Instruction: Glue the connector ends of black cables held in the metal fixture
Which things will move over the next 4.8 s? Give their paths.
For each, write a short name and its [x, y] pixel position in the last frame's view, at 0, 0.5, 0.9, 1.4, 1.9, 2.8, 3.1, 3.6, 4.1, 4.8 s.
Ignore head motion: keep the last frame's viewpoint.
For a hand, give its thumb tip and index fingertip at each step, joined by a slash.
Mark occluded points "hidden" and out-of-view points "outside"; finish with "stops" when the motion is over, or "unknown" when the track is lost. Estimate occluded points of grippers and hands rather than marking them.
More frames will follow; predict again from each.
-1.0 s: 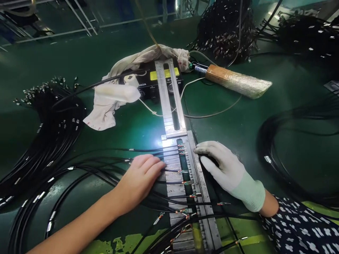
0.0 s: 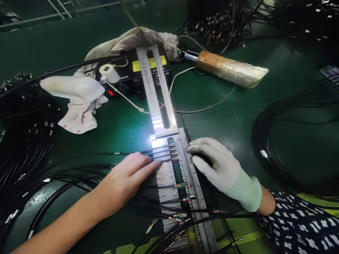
black cable with metal connector: [150, 162] [149, 162] [154, 155] [150, 156] [147, 158] stops
black cable with metal connector: [153, 187] [153, 187] [153, 187] [153, 187] [151, 190] [150, 169] [151, 167] [147, 167] [151, 162] [149, 163]
black cable with metal connector: [156, 206] [156, 206] [156, 206] [156, 206] [156, 206] [156, 206] [156, 206] [156, 206] [156, 206] [137, 221]
left hand: [144, 171]/[160, 163] [139, 171]/[159, 163] [163, 165]/[178, 158] [156, 170]/[168, 163] [151, 195]/[156, 193] [141, 174]/[161, 168] [141, 175]/[161, 169] [141, 181]/[159, 168] [158, 179]/[170, 165] [126, 222]/[124, 227]
right hand: [196, 157]/[188, 153] [196, 155]/[188, 153] [198, 160]/[190, 157] [197, 157]/[190, 158] [200, 163]/[192, 162] [198, 161]/[191, 159] [197, 161]/[191, 160] [198, 158]/[192, 160] [199, 164]/[192, 163] [204, 176]/[196, 174]

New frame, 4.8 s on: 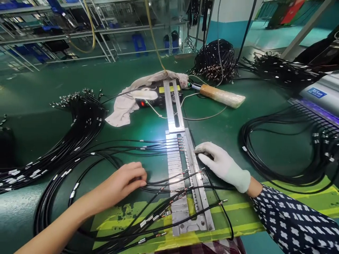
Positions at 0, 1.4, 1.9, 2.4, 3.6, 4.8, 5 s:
black cable with metal connector: [151, 184] [164, 156] [163, 154] [164, 153] [159, 156] [160, 154] [160, 154]
black cable with metal connector: [168, 184] [168, 184] [168, 184] [168, 184] [168, 184] [162, 163] [160, 164]
left hand: [146, 178]/[142, 184] [161, 156]/[167, 151] [160, 153]/[172, 151] [161, 152]/[172, 149] [162, 170]/[169, 159] [157, 161]/[170, 155] [156, 166]/[170, 156]
right hand: [201, 153]/[195, 153] [200, 144]/[195, 145] [199, 144]/[195, 144] [199, 144]/[195, 144] [201, 154]/[189, 150] [201, 152]/[193, 151] [200, 151]/[192, 151]

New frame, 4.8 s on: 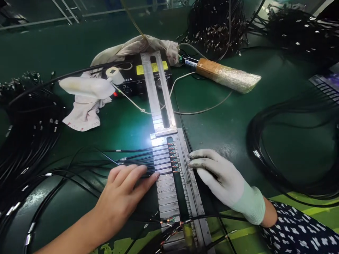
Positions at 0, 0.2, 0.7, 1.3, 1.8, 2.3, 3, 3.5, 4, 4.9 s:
black cable with metal connector: [156, 221] [156, 221] [146, 220] [150, 180] [149, 178] [152, 177] [152, 177] [152, 177] hidden hidden
black cable with metal connector: hidden hidden [141, 229] [141, 229] [141, 229] [151, 210] [152, 185] [150, 185] [156, 182] hidden
left hand: [140, 186]/[158, 175] [141, 190]/[158, 176] [141, 220]/[147, 224] [154, 186]/[167, 180] [150, 192]/[165, 180] [145, 227]/[154, 228] [150, 198]/[166, 188] [145, 197]/[162, 186] [161, 199]/[176, 187] [154, 135]/[153, 134]
right hand: [201, 170]/[190, 168] [199, 168]/[189, 167] [201, 171]/[192, 173] [201, 169]/[191, 170] [200, 167]/[192, 169] [205, 176]/[194, 177] [202, 174]/[193, 175] [202, 171]/[192, 171] [183, 165]/[182, 148] [183, 157]/[178, 143]

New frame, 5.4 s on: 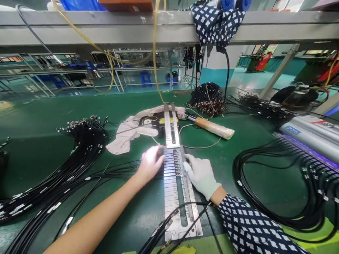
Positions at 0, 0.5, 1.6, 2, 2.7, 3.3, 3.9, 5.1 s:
black cable with metal connector: [183, 205] [183, 205] [172, 168] [171, 167] [167, 193] [158, 199] [157, 193] [158, 185]
loose bunch of black cables: [53, 208] outside outside outside [37, 249] [44, 237] [68, 192] [68, 192]
long bundle of black cables: [77, 162] [77, 162] [33, 181] stops
left hand: [165, 157]/[164, 151] outside/[110, 247] [40, 184]/[34, 177] [49, 232]/[58, 212] unknown
right hand: [187, 163]/[186, 158] [196, 171]/[195, 168] [199, 172]/[198, 169] [198, 168]/[196, 167] [192, 212]/[189, 208] [181, 202]/[179, 205] [186, 229]/[186, 227] [197, 178]/[193, 170]

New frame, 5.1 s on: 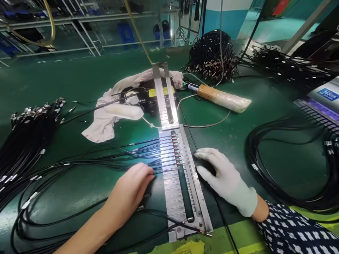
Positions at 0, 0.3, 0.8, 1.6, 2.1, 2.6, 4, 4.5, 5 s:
black cable with metal connector: [155, 174] [156, 169] [157, 171] [160, 170] [158, 171] [161, 166] [150, 170] [150, 170] hidden
black cable with metal connector: hidden hidden hidden hidden hidden hidden [111, 204] [111, 204] [147, 186]
loose bunch of black cables: [26, 212] [26, 212] [26, 212] [26, 212] [26, 212] [26, 212] outside [5, 233] [5, 233]
left hand: [152, 178]/[154, 179] [153, 174]/[164, 169] [153, 176]/[167, 170] [152, 177]/[170, 169] [157, 176]/[172, 169] [168, 170]/[176, 167] outside [84, 231]/[87, 216] [159, 185]/[165, 183]
right hand: [202, 167]/[197, 158] [200, 166]/[195, 158] [200, 165]/[195, 158] [200, 165]/[194, 160] [199, 165]/[194, 160] [199, 165]/[194, 161] [199, 169]/[194, 165] stops

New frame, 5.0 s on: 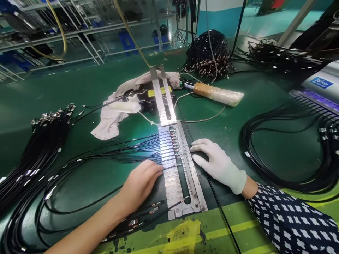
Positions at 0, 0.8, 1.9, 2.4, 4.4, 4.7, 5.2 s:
black cable with metal connector: [148, 174] [156, 166] [151, 171] [128, 182] hidden hidden hidden
black cable with metal connector: hidden hidden hidden [114, 225] [132, 184] [153, 170] [157, 169]
left hand: [159, 173]/[164, 171] [159, 169]/[172, 163] [171, 167]/[179, 160] [114, 227]/[115, 224] [140, 180]/[147, 174] [155, 174]/[168, 167] [156, 176]/[167, 167]

